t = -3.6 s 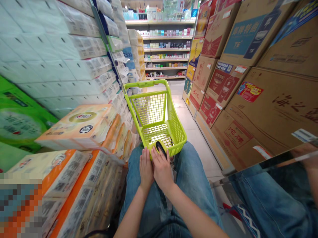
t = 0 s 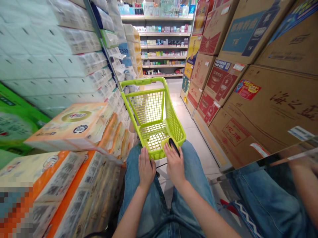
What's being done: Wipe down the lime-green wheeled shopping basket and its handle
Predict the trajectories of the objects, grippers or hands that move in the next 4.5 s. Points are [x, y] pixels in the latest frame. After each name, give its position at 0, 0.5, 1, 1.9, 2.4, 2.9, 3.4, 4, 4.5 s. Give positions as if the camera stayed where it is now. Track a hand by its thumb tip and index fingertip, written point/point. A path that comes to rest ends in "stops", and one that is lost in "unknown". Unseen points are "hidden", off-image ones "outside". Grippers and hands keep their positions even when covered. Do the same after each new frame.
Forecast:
yellow and black sponge: [171, 145] [169, 148] [177, 145] [186, 139] [161, 150] [185, 139] [165, 148] [173, 144] [178, 143]
right hand: [170, 160]/[162, 145] [171, 160]/[160, 149] [175, 158]/[168, 143] [187, 152]/[181, 138] [160, 163]/[150, 153] [185, 153]/[177, 138] [166, 161]/[155, 150] [172, 159]/[165, 142] [181, 156]/[171, 144]

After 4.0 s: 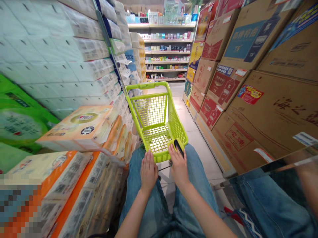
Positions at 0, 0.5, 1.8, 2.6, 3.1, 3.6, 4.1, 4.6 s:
yellow and black sponge: [176, 147] [180, 147] [183, 144] [190, 140] [161, 149] [186, 141] [165, 148] [166, 147]
right hand: [174, 162]/[168, 145] [183, 159]/[173, 147] [182, 159]/[175, 144] [194, 154]/[186, 140] [158, 162]/[150, 151] [189, 155]/[180, 141] [167, 163]/[157, 150] [162, 159]/[158, 150]

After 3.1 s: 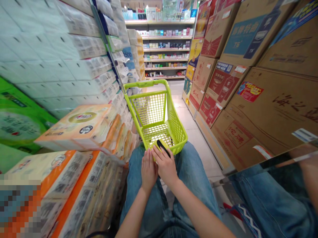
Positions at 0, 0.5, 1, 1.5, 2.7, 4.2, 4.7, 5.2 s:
yellow and black sponge: [160, 147] [185, 139] [164, 146] [166, 145] [170, 145] [181, 141] [164, 147] [175, 143]
right hand: [157, 160]/[149, 150] [188, 153]/[179, 139] [166, 161]/[157, 148] [162, 158]/[158, 149] [169, 158]/[162, 146] [182, 154]/[177, 139] [167, 160]/[158, 148] [174, 157]/[170, 140]

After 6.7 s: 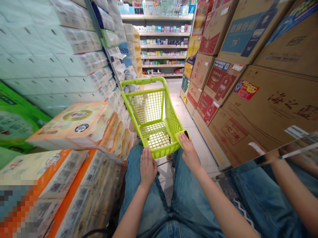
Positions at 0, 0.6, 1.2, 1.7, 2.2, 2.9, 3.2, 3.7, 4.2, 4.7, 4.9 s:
lime-green wheeled shopping basket: hidden [154, 118] [154, 118] [155, 118] [155, 119] [156, 118] [158, 116] [159, 109] [162, 110] [165, 117] [166, 118]
yellow and black sponge: [182, 137] [162, 145] [162, 143] [182, 137] [155, 146] [182, 133] [184, 131] [171, 125] [147, 127] [141, 139] [147, 135]
right hand: [186, 151]/[178, 135] [165, 159]/[155, 145] [161, 158]/[155, 143] [185, 151]/[177, 136] [154, 161]/[146, 147] [184, 143]/[175, 139] [186, 140]/[178, 136] [166, 131]/[163, 127] [139, 134]/[138, 126] [133, 148]/[132, 140] [144, 144]/[138, 138]

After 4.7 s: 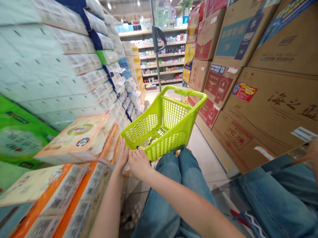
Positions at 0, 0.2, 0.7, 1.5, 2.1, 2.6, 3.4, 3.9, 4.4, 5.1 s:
lime-green wheeled shopping basket: [163, 126] [164, 127] [159, 128] [169, 126] stops
yellow and black sponge: [139, 149] [144, 146] [164, 131] [163, 132] [150, 138] [171, 130] [171, 131] [149, 139] [150, 138] [158, 135]
left hand: [127, 147]/[125, 137] [126, 147]/[124, 138] [139, 165]/[136, 152] [137, 157]/[134, 144] [138, 157]/[135, 144] stops
right hand: [130, 159]/[130, 151] [141, 155]/[135, 149] [164, 141]/[156, 131] [165, 144]/[156, 133] [147, 149]/[141, 139] [172, 143]/[164, 130] [172, 144]/[164, 130] [152, 152]/[143, 140] [149, 151]/[142, 139] [157, 148]/[150, 136]

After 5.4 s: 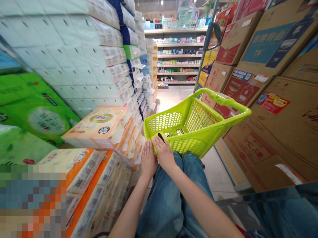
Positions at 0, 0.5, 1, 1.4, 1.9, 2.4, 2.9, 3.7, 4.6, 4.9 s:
yellow and black sponge: [160, 138] [178, 134] [176, 134] [173, 134] [176, 135] [158, 138] [185, 133] [183, 133] [184, 134] [162, 137]
right hand: [159, 151]/[152, 139] [174, 146]/[169, 133] [177, 147]/[169, 134] [169, 144]/[165, 134] [177, 146]/[168, 134] [156, 148]/[151, 139] [184, 145]/[177, 132] [183, 146]/[174, 132] [183, 147]/[175, 133] [159, 149]/[153, 139]

